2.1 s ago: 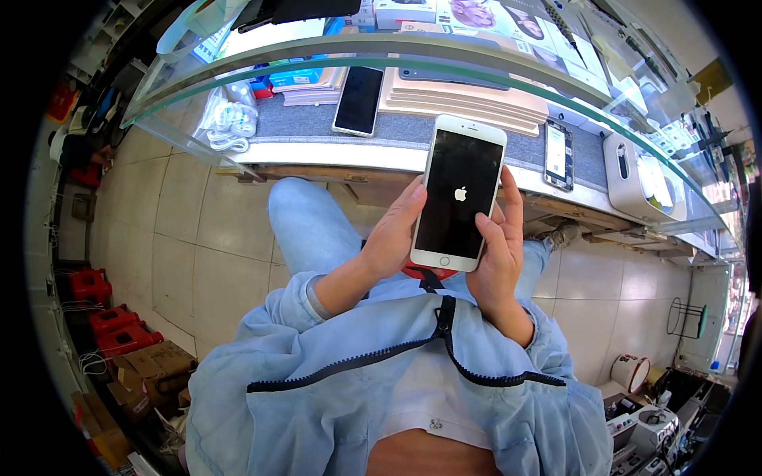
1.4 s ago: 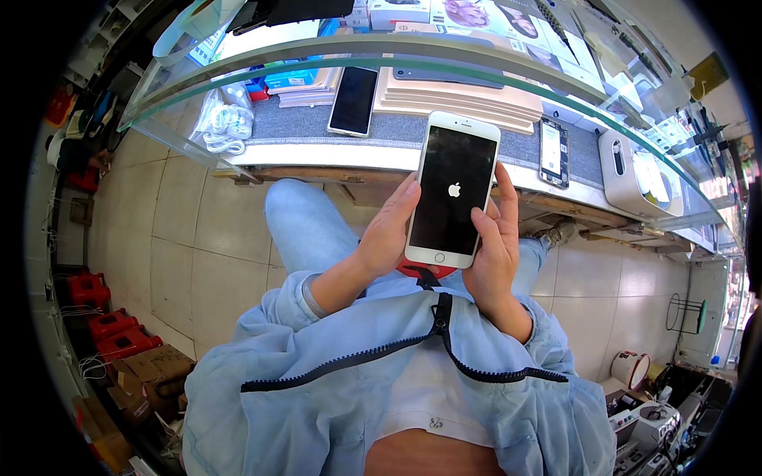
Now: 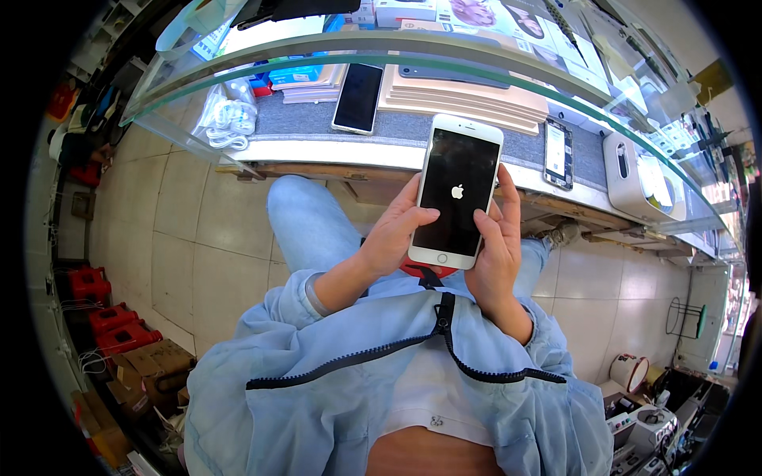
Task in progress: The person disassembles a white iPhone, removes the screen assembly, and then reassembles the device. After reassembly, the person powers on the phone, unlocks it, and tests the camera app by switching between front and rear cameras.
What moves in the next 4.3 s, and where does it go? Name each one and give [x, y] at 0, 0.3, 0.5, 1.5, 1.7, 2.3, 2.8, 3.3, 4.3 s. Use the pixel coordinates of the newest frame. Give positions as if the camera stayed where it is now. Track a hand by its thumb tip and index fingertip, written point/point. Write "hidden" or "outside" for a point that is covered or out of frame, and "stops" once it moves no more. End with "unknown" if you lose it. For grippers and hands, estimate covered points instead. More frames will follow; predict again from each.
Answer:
left hand: [432, 211]/[441, 167] [433, 213]/[446, 172] [433, 213]/[447, 172] [448, 221]/[448, 171] [447, 220]/[447, 170] [446, 220]/[445, 169] [447, 220]/[448, 169] [448, 217]/[448, 167] [435, 203]/[442, 168]
right hand: [479, 215]/[500, 167] [480, 216]/[500, 168] [480, 216]/[500, 167] [461, 221]/[503, 170] [460, 220]/[503, 171] [460, 219]/[502, 169] [462, 218]/[503, 170] [461, 217]/[505, 168] [483, 208]/[502, 169]

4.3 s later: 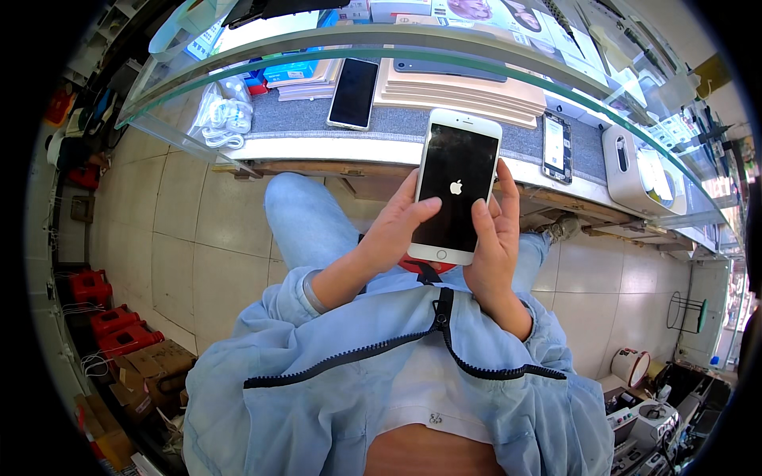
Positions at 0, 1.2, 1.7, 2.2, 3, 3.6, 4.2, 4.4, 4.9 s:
left hand: [432, 199]/[438, 163] [413, 180]/[444, 167] [405, 175]/[439, 160] stops
right hand: [480, 203]/[499, 163] [497, 203]/[502, 162] [448, 247]/[498, 156] [448, 245]/[502, 153] stops

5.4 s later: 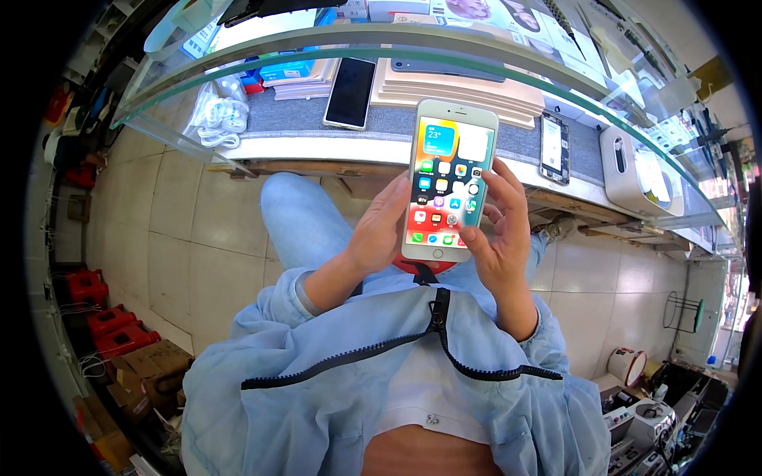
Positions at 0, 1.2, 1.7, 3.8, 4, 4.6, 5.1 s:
white iPhone with gray back: [450, 181] [489, 189] [488, 190] [488, 191] [485, 190] [478, 184] [479, 182]
left hand: [403, 179]/[438, 167] [460, 214]/[477, 186] unknown
right hand: [456, 226]/[488, 171] [512, 204]/[521, 157] [500, 205]/[520, 158] unknown

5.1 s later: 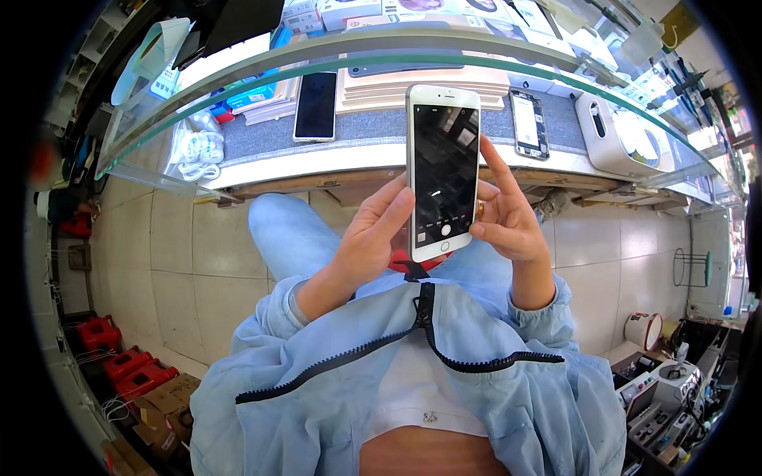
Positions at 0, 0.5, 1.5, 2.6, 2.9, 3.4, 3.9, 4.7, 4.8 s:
white iPhone with gray back: [444, 173] [445, 174] [444, 174] [476, 189] outside hidden outside outside outside
left hand: [404, 192]/[432, 167] [403, 192]/[429, 165] [404, 193]/[431, 170] [439, 234]/[459, 192] outside unknown
right hand: [475, 230]/[480, 140] [475, 228]/[479, 142] [471, 227]/[480, 143] [487, 268]/[510, 147] [523, 126]/outside unknown

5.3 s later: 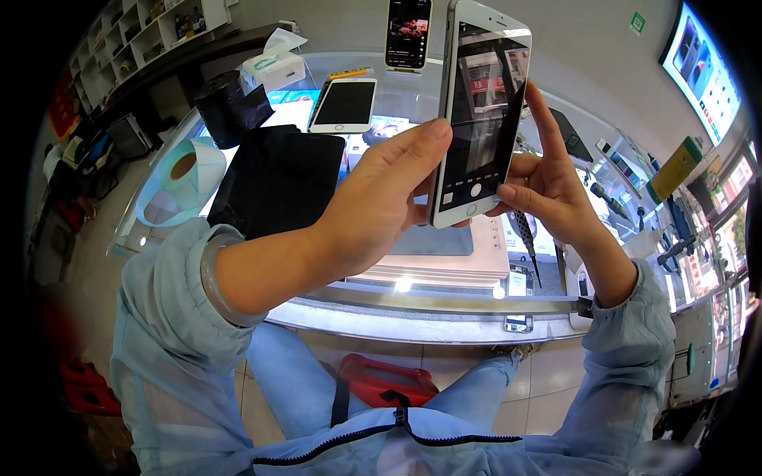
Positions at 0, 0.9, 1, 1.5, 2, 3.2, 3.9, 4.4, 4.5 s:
white iPhone with gray back: [481, 117] [478, 103] [478, 101] [477, 105] [477, 102] [467, 108] [467, 112] stops
left hand: [434, 130]/[479, 137] [418, 108]/[467, 120] [415, 109]/[463, 122] [406, 106]/[472, 123] [410, 100]/[474, 118] [448, 198]/[443, 126] [455, 210]/[462, 125] [457, 212]/[456, 126] [455, 212]/[454, 127]
right hand: [503, 190]/[527, 86] [495, 204]/[533, 89] [495, 204]/[535, 89] [490, 227]/[546, 88] [485, 229]/[540, 90] [480, 219]/[526, 92] [485, 213]/[522, 95] [480, 221]/[519, 98] [480, 222]/[519, 98]

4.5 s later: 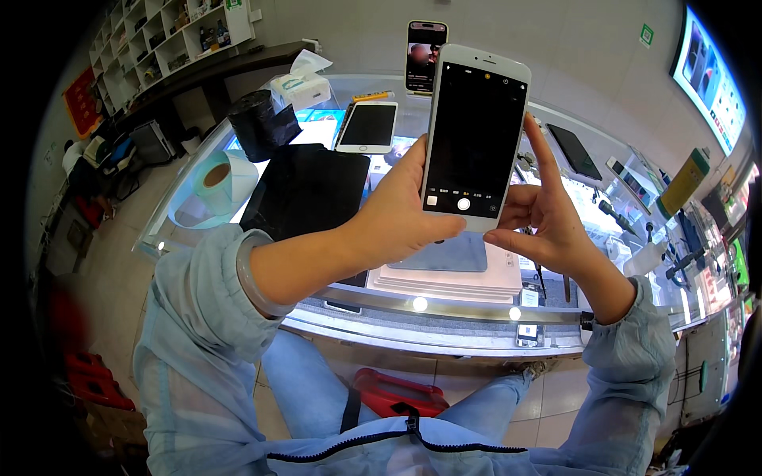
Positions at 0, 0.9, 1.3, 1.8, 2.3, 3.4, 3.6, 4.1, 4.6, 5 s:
white iPhone with gray back: [476, 138] [490, 128] [488, 141] [551, 179] [565, 230] [553, 257] [552, 253] [553, 254] [553, 256] [549, 250]
left hand: [466, 226]/[466, 150] [476, 234]/[472, 137] [508, 241]/[491, 142] [512, 293]/[516, 170] [503, 282]/[528, 187] [502, 272]/[543, 176] [498, 269]/[542, 187] [502, 278]/[546, 195] [503, 278]/[545, 192] [505, 267]/[518, 156]
right hand: [489, 237]/[525, 121] [494, 224]/[539, 115] [487, 238]/[524, 114] [524, 254]/[507, 132] [604, 318]/[504, 230] [602, 346]/[496, 282] [606, 342]/[499, 276] [610, 338]/[502, 283] [603, 346]/[498, 288] [592, 348]/[494, 279]

